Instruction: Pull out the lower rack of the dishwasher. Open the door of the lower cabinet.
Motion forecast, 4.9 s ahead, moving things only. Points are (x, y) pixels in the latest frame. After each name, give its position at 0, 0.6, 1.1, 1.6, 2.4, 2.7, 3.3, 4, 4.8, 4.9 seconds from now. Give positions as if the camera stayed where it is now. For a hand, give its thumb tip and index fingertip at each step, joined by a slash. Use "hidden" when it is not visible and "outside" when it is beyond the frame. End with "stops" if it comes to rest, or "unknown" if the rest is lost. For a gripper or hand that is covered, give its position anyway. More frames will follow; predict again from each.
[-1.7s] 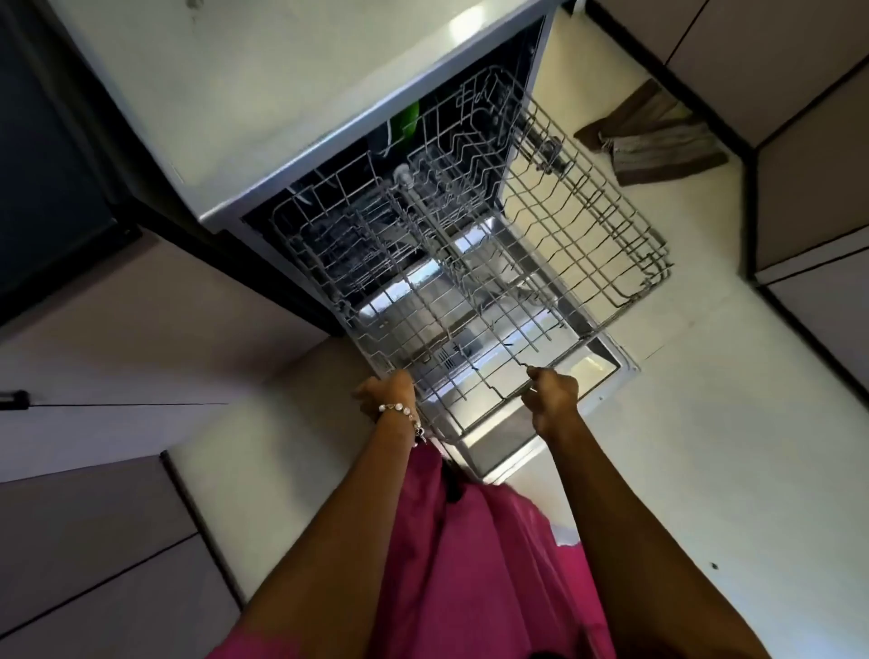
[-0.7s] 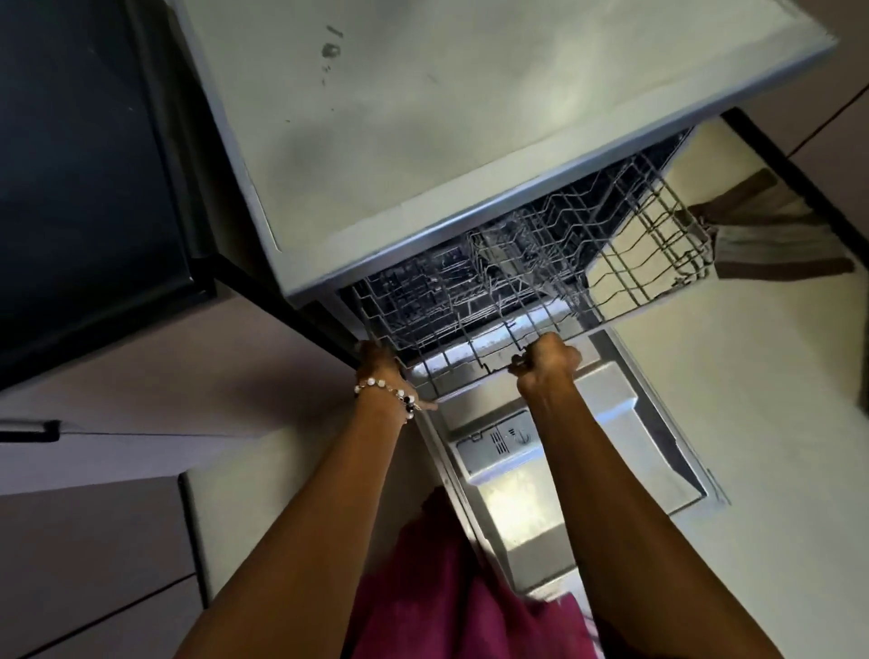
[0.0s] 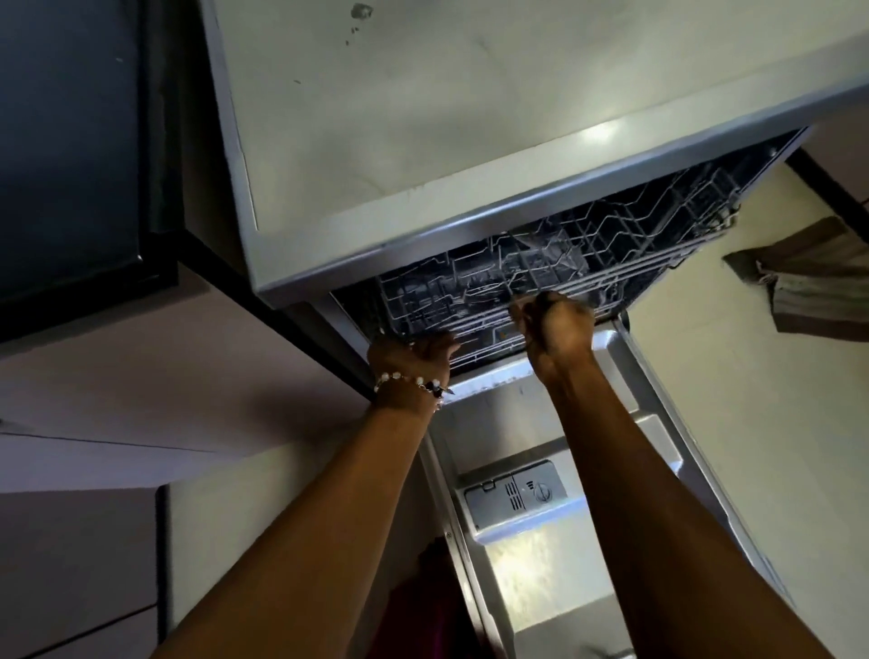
upper wire dishwasher rack: (543, 258) (528, 231) (530, 251) stops
lower wire dishwasher rack: (489, 306) (489, 306) (489, 306) (511, 303) (569, 443) (571, 471) (570, 459) (575, 440) stops
cabinet door with black handle: (176, 380) (176, 380) (176, 380) (176, 380) (176, 380) (176, 380) (176, 380) (176, 380) (192, 379) (177, 404)
left hand: (399, 328)/(420, 332) (390, 324)/(422, 316) (465, 376)/(461, 346) (470, 383)/(476, 370) (547, 598)/(554, 567) (567, 651)/(576, 616) outside/(560, 632) (139, 496)/(143, 467) outside outside
right hand: (531, 310)/(526, 301) (528, 296)/(521, 279) (524, 359)/(521, 316) (510, 353)/(509, 333) (620, 562)/(612, 555) (647, 624)/(634, 603) (630, 647)/(625, 615) (221, 503)/(194, 509) outside outside

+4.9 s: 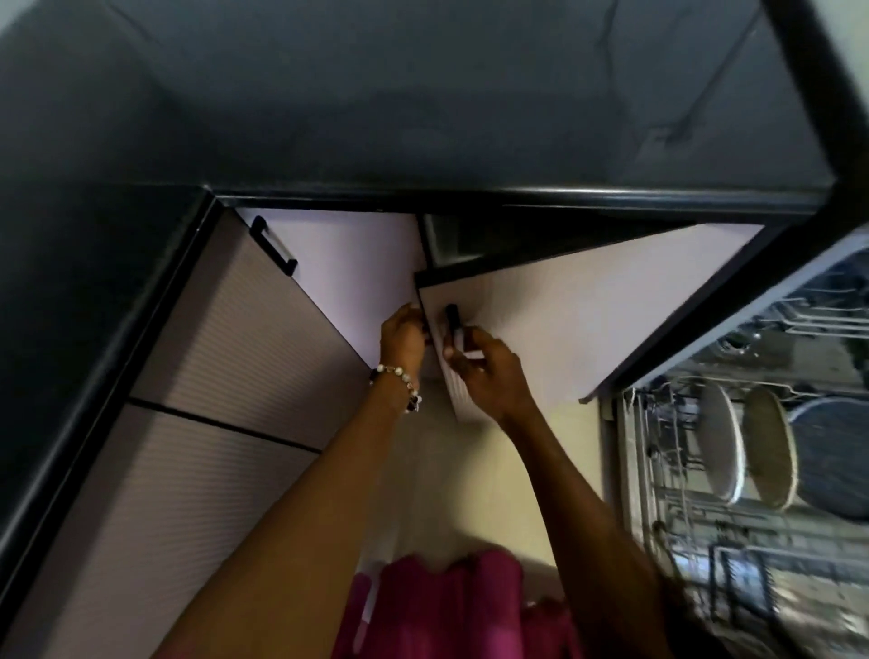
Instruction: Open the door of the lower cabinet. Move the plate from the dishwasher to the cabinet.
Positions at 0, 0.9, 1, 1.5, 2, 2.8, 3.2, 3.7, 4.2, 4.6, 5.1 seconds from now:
cabinet door with black handle: (570, 319) (749, 408) (752, 405) (750, 440) stops
white plate: (721, 443) (721, 443) (721, 443) (721, 443) (721, 443) (727, 447) (758, 459) outside outside (608, 635) (510, 355)
tan speckled plate: (770, 447) (770, 447) (770, 447) (770, 447) (770, 447) (780, 451) (804, 458) outside outside (822, 515) (587, 337)
left hand: (423, 320)/(438, 309) outside/(865, 581) outside/(865, 574) outside outside (751, 464)/(717, 456) (782, 471)/(753, 468) outside unknown
right hand: (447, 349)/(450, 333) outside outside outside outside (810, 496)/(791, 502) (844, 517)/(829, 521) outside unknown

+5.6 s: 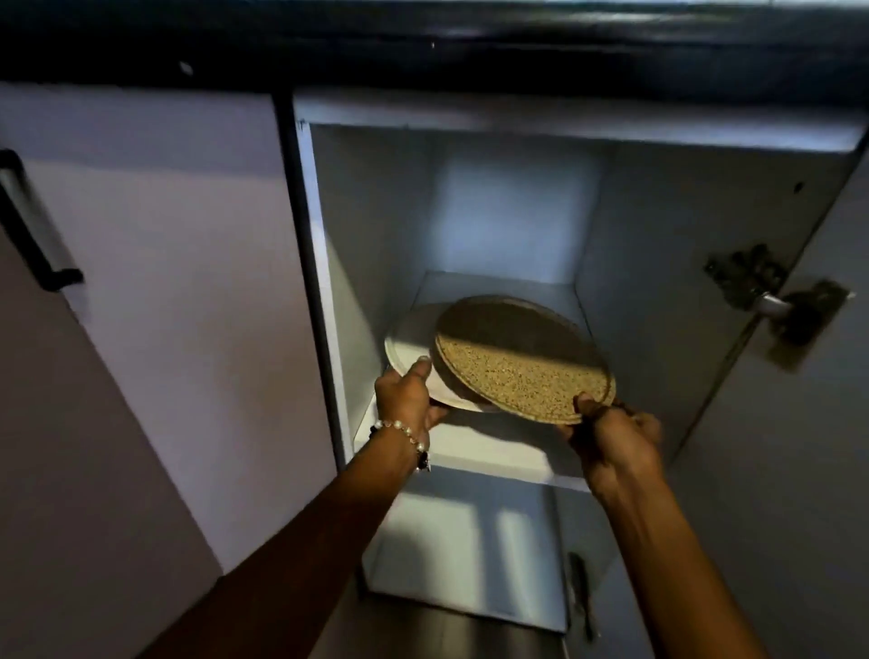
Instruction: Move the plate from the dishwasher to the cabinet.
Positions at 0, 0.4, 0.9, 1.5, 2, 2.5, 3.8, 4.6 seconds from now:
white plate: (434, 359) (461, 343) (460, 299) (463, 301) (461, 302) hidden (458, 299) (458, 299)
tan speckled plate: (524, 359) (531, 329) (517, 295) (528, 304) (526, 302) hidden (530, 301) (530, 301)
left hand: (432, 365)/(430, 361) (431, 332)/(435, 332) (459, 305)/(459, 296) (455, 307)/(427, 303) (462, 317)/(442, 299) (473, 322)/(492, 329) unknown
right hand: (576, 399)/(587, 391) (570, 365)/(583, 357) (550, 315)/(548, 314) (556, 318)/(564, 319) (556, 327)/(558, 336) (568, 360)/(561, 339) unknown

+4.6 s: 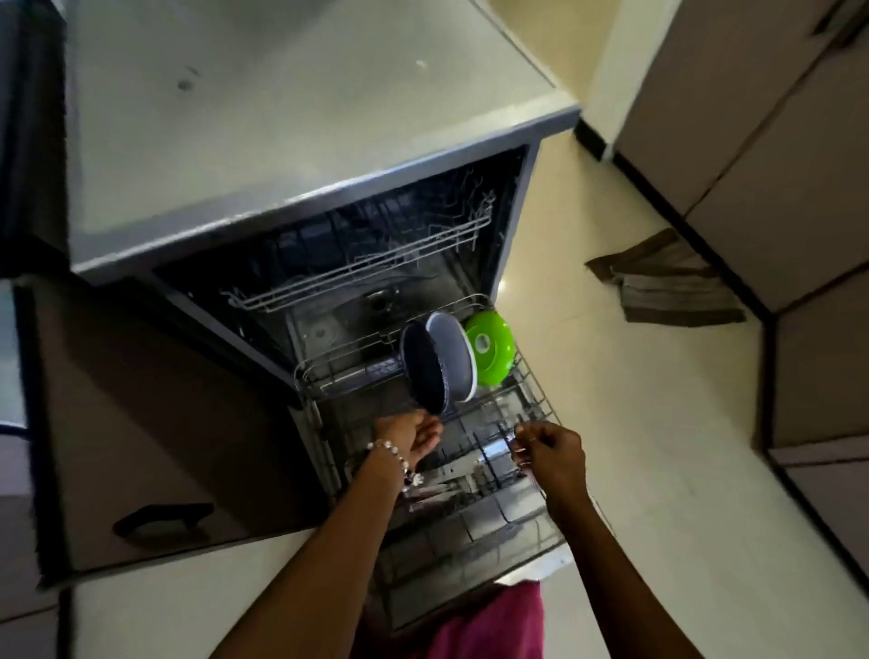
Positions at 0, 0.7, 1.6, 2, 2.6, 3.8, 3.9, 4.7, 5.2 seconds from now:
dark speckled plate: (422, 367) (423, 369) (366, 395) outside outside (55, 346) (59, 336) (73, 345) (74, 342)
white plate: (455, 356) (449, 355) (497, 395) (225, 600) outside (129, 327) (132, 312) (145, 321) (142, 324)
left hand: (419, 417)/(429, 418) (434, 407)/(435, 402) (342, 474)/(323, 469) outside outside (37, 381)/(36, 368) (44, 370)/(41, 358) (46, 369)/(27, 370) (56, 364)/(18, 365)
right hand: (521, 436)/(514, 439) (462, 369)/(469, 374) (518, 438)/(525, 434) outside outside (130, 344)/(146, 329) (136, 330)/(151, 319) (163, 330)/(173, 331) (159, 331)/(173, 329)

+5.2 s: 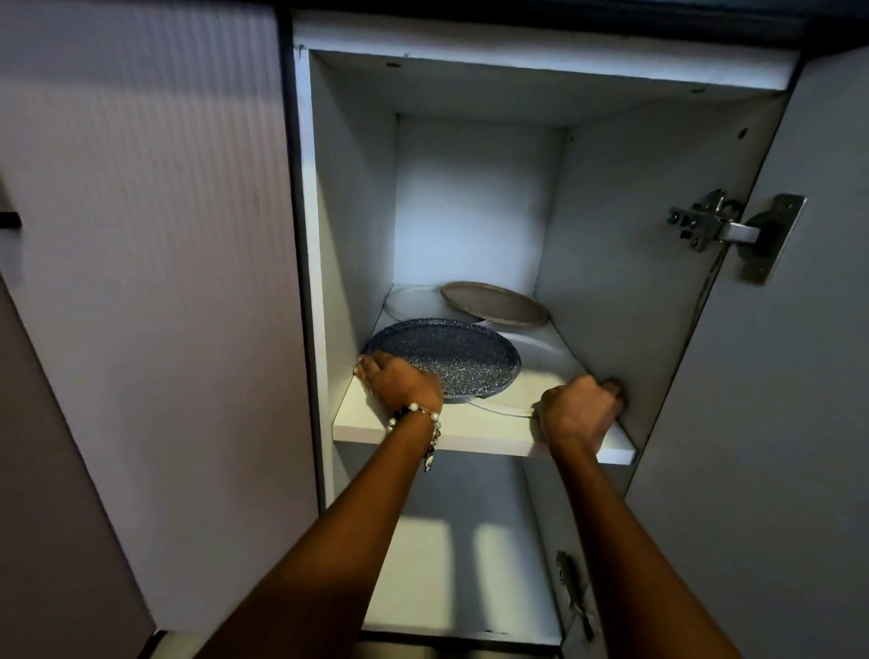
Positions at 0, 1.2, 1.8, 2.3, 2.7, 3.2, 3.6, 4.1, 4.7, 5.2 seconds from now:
left hand: (414, 373)/(369, 355) (461, 350)/(483, 357) unknown
right hand: (566, 387)/(572, 397) (591, 350)/(574, 351) unknown

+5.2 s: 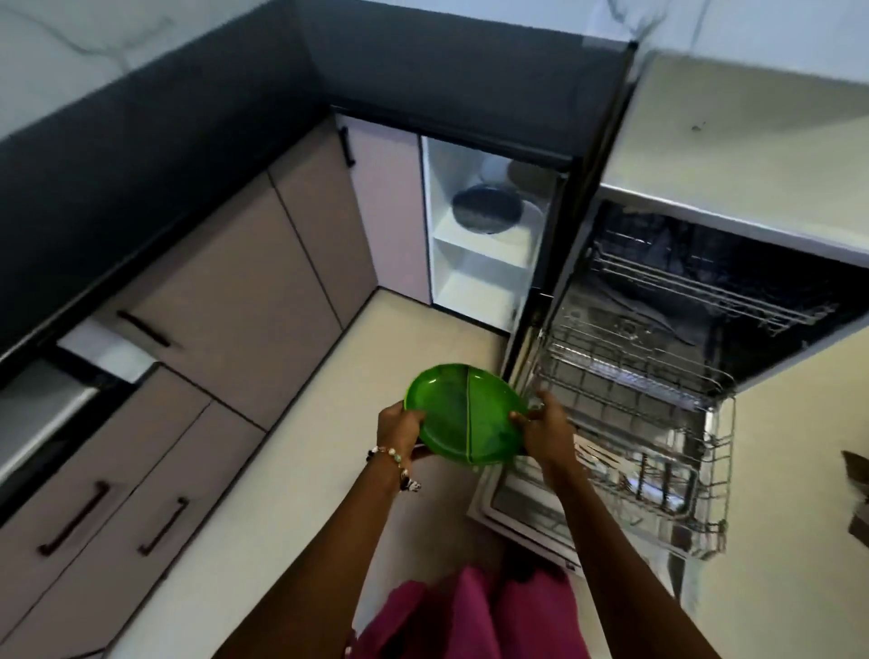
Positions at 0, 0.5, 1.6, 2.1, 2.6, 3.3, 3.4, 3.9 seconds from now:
green plastic plate: (466, 413) (381, 310) (453, 286) (478, 286) (493, 271) (496, 258) (495, 258) (487, 259)
left hand: (428, 419)/(435, 402) (344, 312)/(339, 291) (443, 283)/(439, 275) (472, 281)/(469, 276) (480, 277)/(478, 267) (482, 269)/(479, 250) (482, 270)/(481, 252) (471, 287)/(474, 283)
right hand: (511, 413)/(527, 391) (431, 339)/(422, 325) (475, 281)/(470, 287) (485, 288)/(489, 293) (501, 278)/(508, 282) (508, 271)/(513, 270) (504, 274)/(513, 268) (492, 287)/(487, 291)

